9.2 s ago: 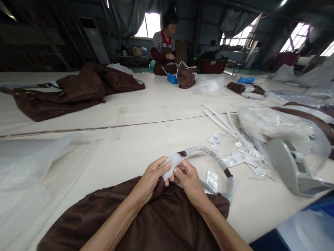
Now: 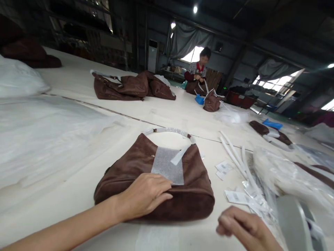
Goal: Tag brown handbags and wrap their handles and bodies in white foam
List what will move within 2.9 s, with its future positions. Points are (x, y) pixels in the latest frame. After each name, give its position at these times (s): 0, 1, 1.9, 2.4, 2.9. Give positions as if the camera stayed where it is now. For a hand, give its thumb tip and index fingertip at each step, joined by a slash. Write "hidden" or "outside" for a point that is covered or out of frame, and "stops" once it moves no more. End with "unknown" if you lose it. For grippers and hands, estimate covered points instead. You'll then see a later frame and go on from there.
brown handbag: (157, 178) (152, 183) (160, 184) (171, 175) (172, 176)
long white foam strip: (168, 166) (169, 133) (163, 168) (171, 155) (172, 149)
left hand: (172, 197)/(171, 195) (177, 111)/(183, 111) (160, 197)/(166, 189) (157, 194)/(156, 168) (147, 175)/(150, 175)

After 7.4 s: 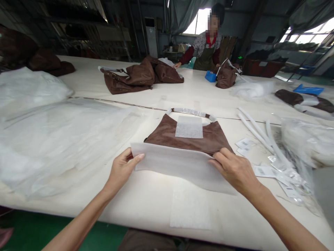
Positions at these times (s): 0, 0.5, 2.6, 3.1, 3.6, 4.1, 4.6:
wide white foam sheet: (180, 166) (190, 163) (189, 171) stops
white foam tube: hidden hidden (260, 120) (248, 120) (312, 167) (198, 165) (191, 162)
left hand: (143, 155)/(142, 153) (174, 157)/(176, 146) unknown
right hand: (212, 159)/(218, 163) (209, 156)/(214, 156) (243, 138)/(239, 137) (252, 129)/(253, 130) outside (189, 162)/(189, 166) (193, 163)/(191, 170)

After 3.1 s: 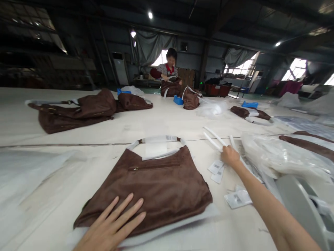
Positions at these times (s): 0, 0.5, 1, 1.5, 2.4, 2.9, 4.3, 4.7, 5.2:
brown handbag: hidden (155, 187) (154, 185) (150, 187) (154, 190) (154, 192) (147, 191) (152, 198) (145, 200)
long white foam strip: (156, 148) (156, 148) (156, 148) (156, 148) (156, 148) (156, 148) (151, 138) (148, 142) (141, 196)
white foam tube: (217, 143) (281, 209) (156, 248) (149, 241) hidden hidden hidden hidden hidden
right hand: (222, 150)/(224, 151) (295, 167)/(307, 186) (149, 234)/(153, 238) (159, 229)/(158, 243) (199, 221)/(195, 203) outside/(167, 226) (158, 133)/(159, 133) (158, 145)/(160, 143) (173, 193)/(162, 196)

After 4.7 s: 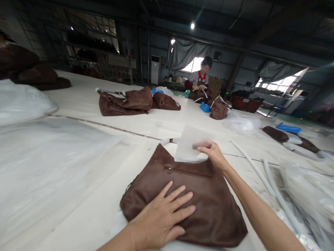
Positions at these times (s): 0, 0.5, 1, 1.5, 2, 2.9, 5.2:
long white foam strip: (192, 144) (186, 191) (189, 195) (190, 193) (190, 196) (189, 202) hidden
left hand: (177, 230)/(195, 210) (172, 213)/(174, 196) (174, 218)/(190, 212) (175, 217)/(191, 211) (181, 221)/(191, 213) (178, 214)/(183, 213) unknown
right hand: (197, 149)/(197, 147) (205, 202)/(194, 201) outside outside outside (192, 203)/(199, 213) outside

